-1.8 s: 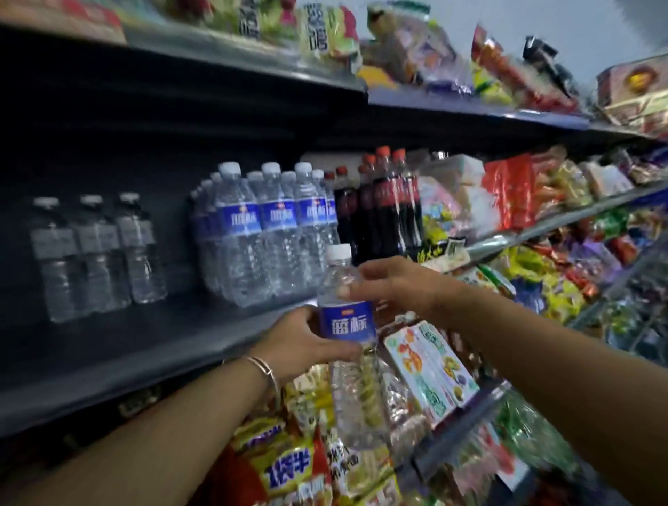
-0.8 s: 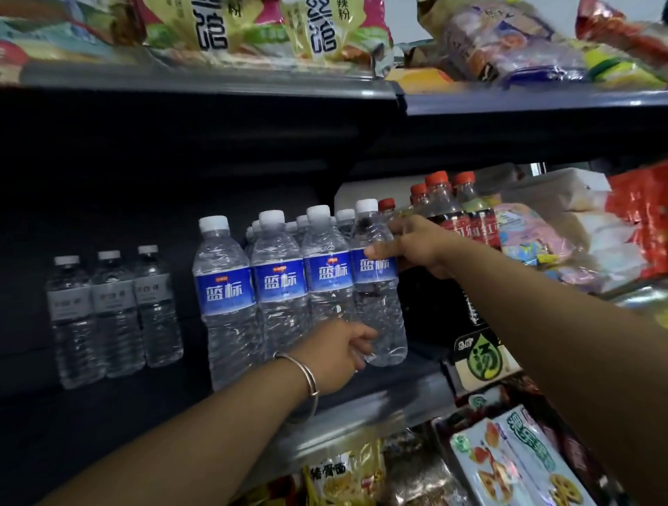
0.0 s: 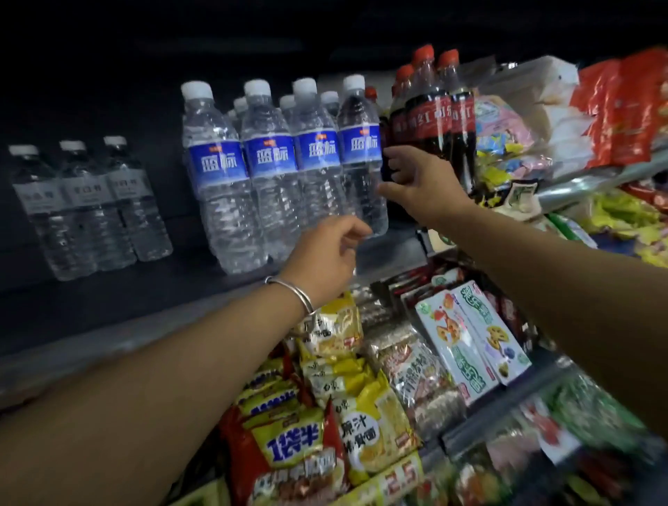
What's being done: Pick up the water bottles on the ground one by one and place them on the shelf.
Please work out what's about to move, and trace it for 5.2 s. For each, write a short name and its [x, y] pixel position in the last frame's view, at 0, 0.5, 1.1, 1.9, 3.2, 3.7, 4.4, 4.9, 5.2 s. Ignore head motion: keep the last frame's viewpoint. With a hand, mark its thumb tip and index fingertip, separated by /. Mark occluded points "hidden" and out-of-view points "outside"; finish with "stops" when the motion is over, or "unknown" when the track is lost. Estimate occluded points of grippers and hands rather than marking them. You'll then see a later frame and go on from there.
white-label water bottle: hidden hidden outside outside outside outside [58, 218] [119, 207] [118, 207]
left hand: [345, 246]/[366, 231] outside outside outside outside outside [85, 254]/[76, 233] [127, 251]/[118, 237] [128, 246]/[118, 236]
right hand: [376, 183]/[385, 149] outside outside outside outside outside [44, 227]/[80, 214] [116, 224]/[122, 214] [117, 224]/[126, 215]

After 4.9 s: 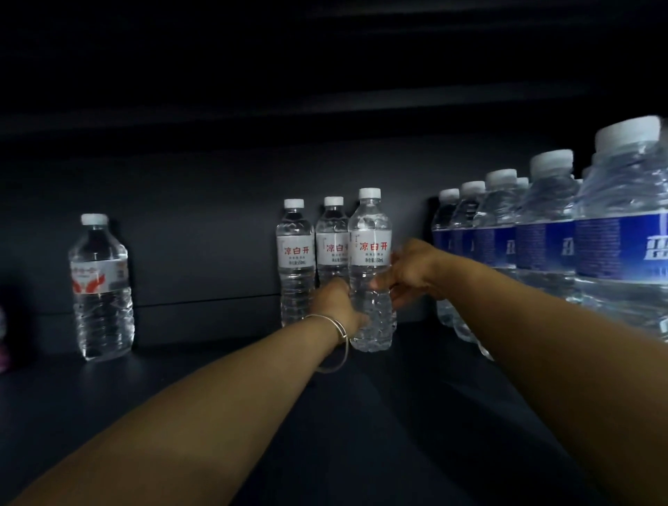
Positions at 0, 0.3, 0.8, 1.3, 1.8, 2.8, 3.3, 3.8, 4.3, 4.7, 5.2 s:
left hand: [368, 322]/[359, 302] [373, 317]/[360, 302] [373, 327]/[375, 312] [425, 413]/[407, 356] unknown
right hand: [370, 290]/[371, 277] [372, 291]/[374, 279] [393, 294]/[391, 295] [505, 386]/[458, 310] unknown

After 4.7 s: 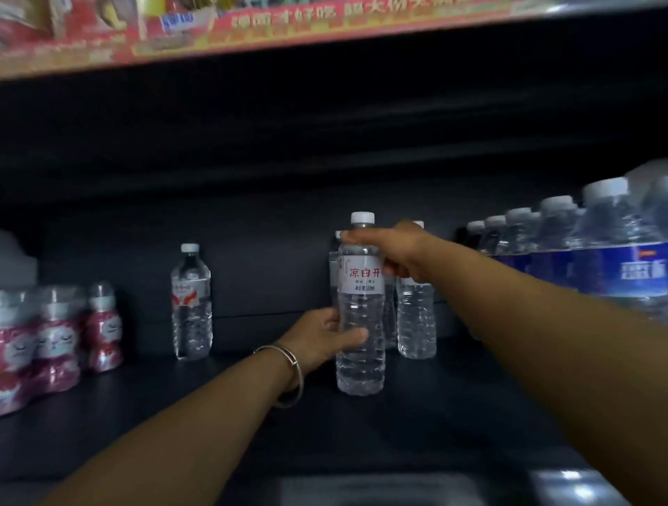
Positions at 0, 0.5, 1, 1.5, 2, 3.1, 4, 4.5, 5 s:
white-label water bottle: [361, 303] [345, 299] [346, 293] [345, 292] [342, 285] stops
left hand: [368, 337]/[365, 321] [359, 344]/[358, 335] [356, 340]/[352, 329] [359, 338]/[347, 325] [427, 392]/[404, 325] unknown
right hand: [339, 234]/[366, 249] [336, 272]/[347, 279] [360, 292]/[359, 292] [381, 304]/[369, 294] [454, 392]/[437, 311] unknown

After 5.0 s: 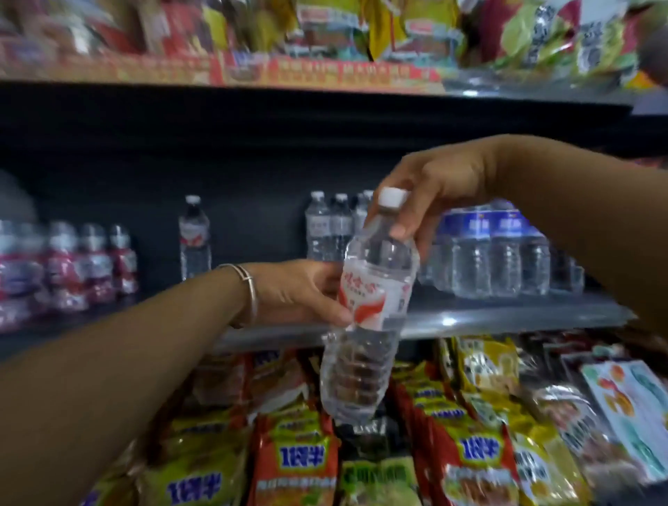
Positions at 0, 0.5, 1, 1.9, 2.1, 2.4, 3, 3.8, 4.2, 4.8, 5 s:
water bottle with red-patterned label: [369, 308] [269, 229] [219, 242] [217, 240] [217, 239] [218, 239] [215, 238] [222, 240] stops
left hand: [342, 325]/[378, 292] [266, 263]/[274, 244] [223, 264]/[228, 251] [204, 274]/[206, 272] [205, 270]/[206, 266] [202, 274]/[204, 265] [203, 276]/[209, 261] [379, 380]/[379, 330] outside outside outside
right hand: [401, 241]/[371, 239] [285, 181]/[274, 177] [219, 198]/[224, 198] [211, 244]/[213, 240] [210, 244]/[213, 242] [210, 243]/[213, 241] [221, 254]/[225, 247] [404, 360]/[396, 339] outside outside outside

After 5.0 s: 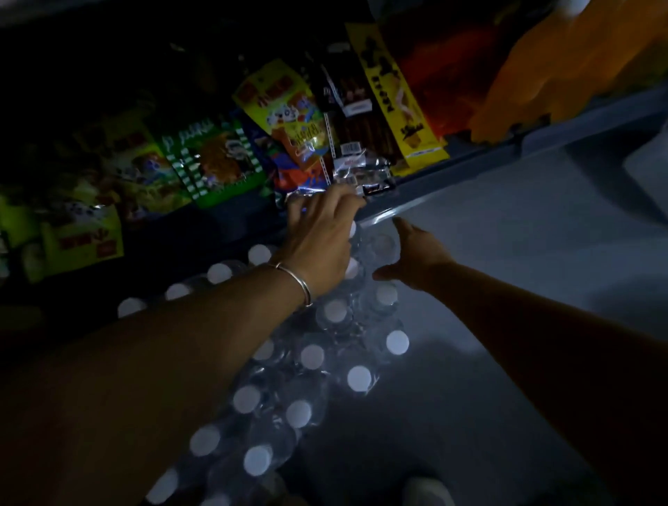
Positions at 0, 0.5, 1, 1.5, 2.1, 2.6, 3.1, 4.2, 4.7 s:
white-label water bottle: [380, 248] [387, 237] hidden hidden hidden hidden hidden hidden hidden
right hand: [371, 274]/[394, 212] [379, 254]/[390, 216] unknown

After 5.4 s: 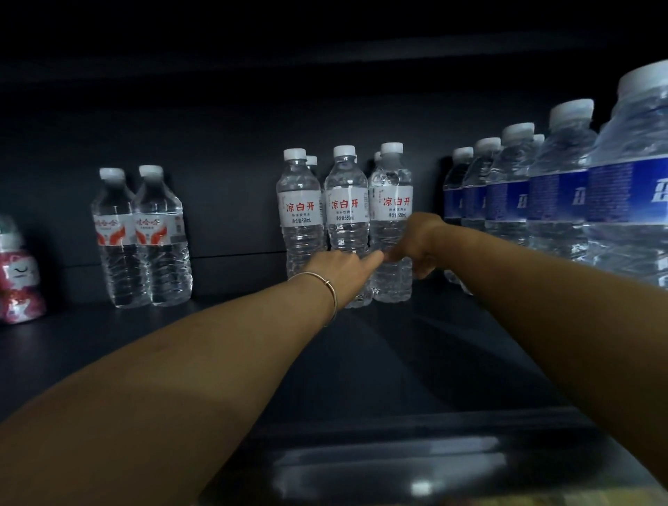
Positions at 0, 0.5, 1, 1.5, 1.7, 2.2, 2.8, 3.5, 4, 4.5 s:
left hand: [344, 269]/[373, 244] [337, 282]/[369, 253] [340, 289]/[363, 258] [467, 355]/[423, 278] [589, 471]/[524, 330] outside outside outside unknown
right hand: [380, 262]/[399, 253] [382, 263]/[401, 255] [390, 260]/[409, 245] [495, 338]/[470, 270] [642, 471]/[593, 352] outside outside outside unknown

